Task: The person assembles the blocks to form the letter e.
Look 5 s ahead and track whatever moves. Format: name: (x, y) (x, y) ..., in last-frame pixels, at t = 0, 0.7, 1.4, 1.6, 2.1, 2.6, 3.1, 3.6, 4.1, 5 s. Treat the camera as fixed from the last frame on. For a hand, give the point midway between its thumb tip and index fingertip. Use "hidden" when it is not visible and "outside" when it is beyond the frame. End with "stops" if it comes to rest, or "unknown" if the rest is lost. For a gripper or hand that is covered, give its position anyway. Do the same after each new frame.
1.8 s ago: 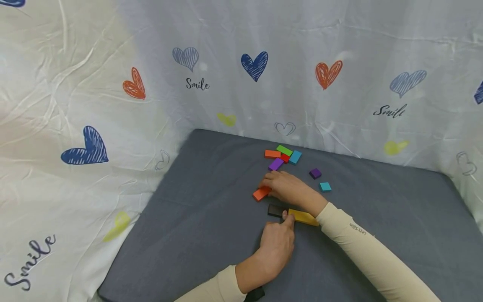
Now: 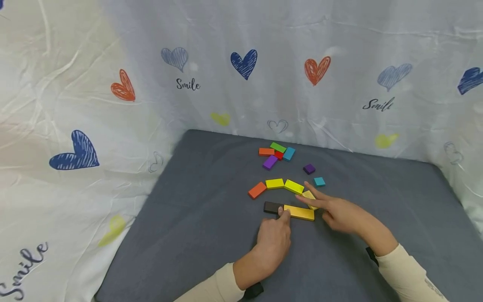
purple rectangular block: (270, 162) (270, 162) (270, 162) (270, 162) (271, 164) (258, 165) (232, 181) (239, 212) (241, 212) (248, 206)
left hand: (285, 227) (288, 223) (273, 165) (275, 160) (273, 164) (259, 166) (232, 184) (240, 214) (242, 226) (250, 222)
right hand: (309, 205) (314, 220) stops

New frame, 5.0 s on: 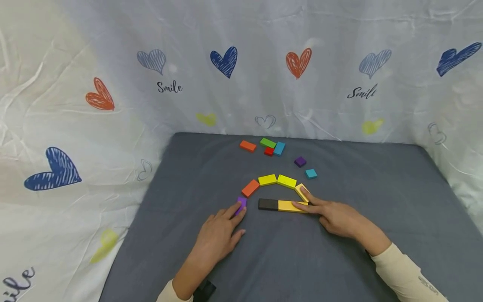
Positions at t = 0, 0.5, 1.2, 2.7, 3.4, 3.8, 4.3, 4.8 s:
small red square block: (269, 151) (269, 151) (269, 151) (269, 151) (265, 155) (262, 157) (256, 160) (251, 164)
left hand: (244, 221) (245, 221) (246, 221) (269, 151) (271, 157) (263, 159) (253, 162) (252, 164)

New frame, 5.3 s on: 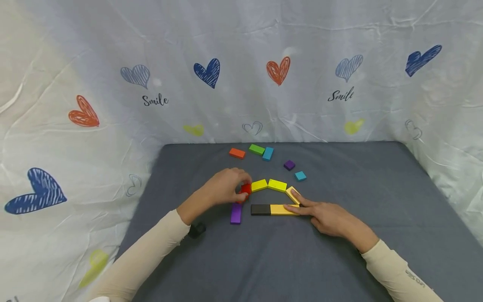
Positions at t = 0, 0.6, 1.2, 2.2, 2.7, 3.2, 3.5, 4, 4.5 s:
small red square block: (246, 189) (246, 204) (246, 208) stops
left hand: (247, 190) (248, 206) (248, 209) (250, 209) (254, 202) (252, 194) (248, 183) (240, 156) (241, 154)

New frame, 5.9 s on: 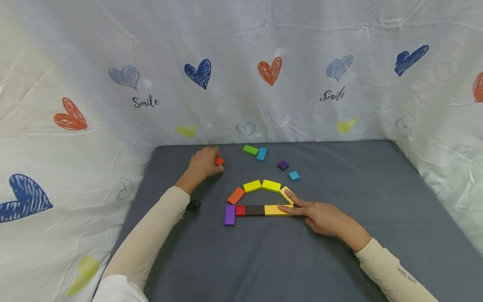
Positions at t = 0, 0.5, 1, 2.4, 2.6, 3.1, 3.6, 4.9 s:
orange rectangular block: (219, 160) (220, 180) (225, 215) (234, 252) (233, 250) (232, 241) stops
left hand: (217, 164) (219, 180) (224, 215) (234, 267) (233, 265) (232, 257) (233, 252) (232, 195)

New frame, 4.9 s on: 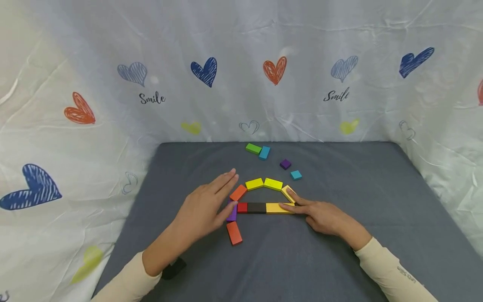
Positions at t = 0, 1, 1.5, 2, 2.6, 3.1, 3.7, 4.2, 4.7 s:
green rectangular block: (254, 148) (254, 148) (258, 151) (246, 152) (218, 161) (204, 181) (233, 219) (248, 248) (251, 252)
left hand: (235, 192) (254, 149) (256, 152) (246, 154) (216, 162) (204, 181) (231, 221) (246, 249) (251, 251)

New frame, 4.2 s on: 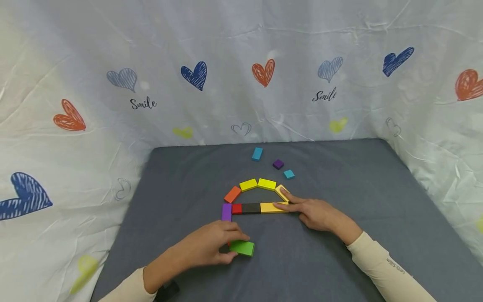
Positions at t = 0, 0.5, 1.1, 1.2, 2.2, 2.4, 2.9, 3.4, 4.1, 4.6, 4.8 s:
left hand: (241, 249) (246, 251) (246, 251) (246, 251) (247, 252) (248, 248) (251, 207) (261, 165) (263, 142) (260, 152) (259, 156)

